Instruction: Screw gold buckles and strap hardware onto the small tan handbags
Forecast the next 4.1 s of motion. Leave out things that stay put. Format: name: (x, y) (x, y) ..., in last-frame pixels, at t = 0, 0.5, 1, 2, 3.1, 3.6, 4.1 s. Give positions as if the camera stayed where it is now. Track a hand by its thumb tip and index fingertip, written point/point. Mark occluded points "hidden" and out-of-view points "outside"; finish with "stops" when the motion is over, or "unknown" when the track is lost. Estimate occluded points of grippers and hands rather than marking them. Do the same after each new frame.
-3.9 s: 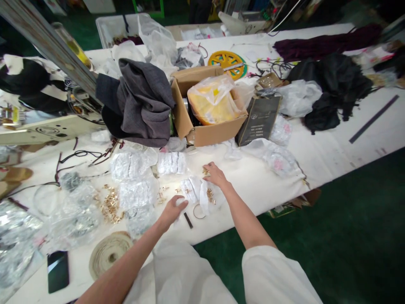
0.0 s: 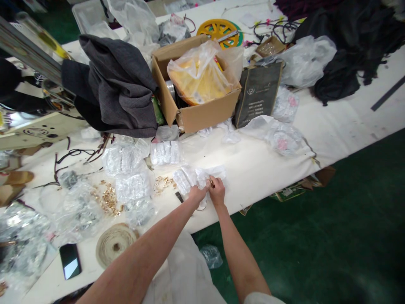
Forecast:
white wrapping paper sheet: (208, 177) (215, 183) (187, 180) (64, 241) (99, 234) (107, 229) (102, 230)
handful of gold buckles: (211, 182) (213, 187) (216, 192) (158, 185) (161, 181) stops
thin tape ring: (201, 203) hidden hidden hidden hidden hidden (147, 229)
left hand: (209, 186)/(202, 187) (218, 193)/(216, 195) (181, 184)/(180, 190) (58, 254)/(64, 262) (101, 228)/(109, 224) (106, 227)/(109, 227) (107, 232)/(101, 244)

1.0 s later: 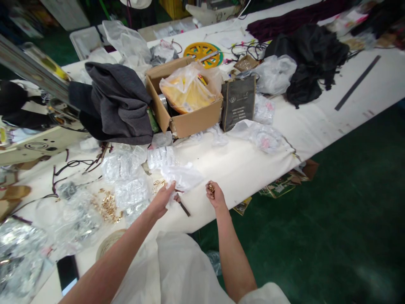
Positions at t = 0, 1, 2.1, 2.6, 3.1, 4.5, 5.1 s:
white wrapping paper sheet: (182, 177) (72, 240) (104, 231) (111, 227) (106, 227) (91, 222) (88, 234)
handful of gold buckles: (211, 190) (156, 189) (158, 185) stops
thin tape ring: hidden hidden hidden hidden (155, 218) (172, 220) (212, 199)
left hand: (177, 181)/(177, 188) (67, 253)/(71, 262) (105, 228)/(112, 224) (110, 227)/(112, 227) (112, 230)/(106, 242) (95, 230)/(93, 223) (99, 231)/(96, 230)
right hand: (209, 182)/(208, 185) (151, 186)/(154, 184) (118, 235)/(125, 209) (139, 207)/(137, 204) (154, 209)/(157, 201) (161, 224)/(162, 225) (208, 195)/(208, 193)

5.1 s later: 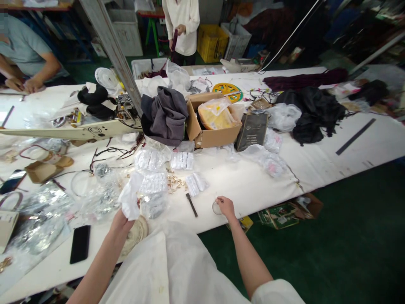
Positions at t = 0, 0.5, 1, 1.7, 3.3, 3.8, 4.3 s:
white wrapping paper sheet: (130, 197) (137, 206) (147, 219) hidden (130, 268) (180, 252) (174, 245)
right hand: (217, 200)/(216, 199) (211, 199)/(216, 193) (149, 227)/(150, 216) (141, 234)/(151, 231) (127, 281)/(128, 259) (181, 257)/(180, 251) (170, 261)/(171, 246)

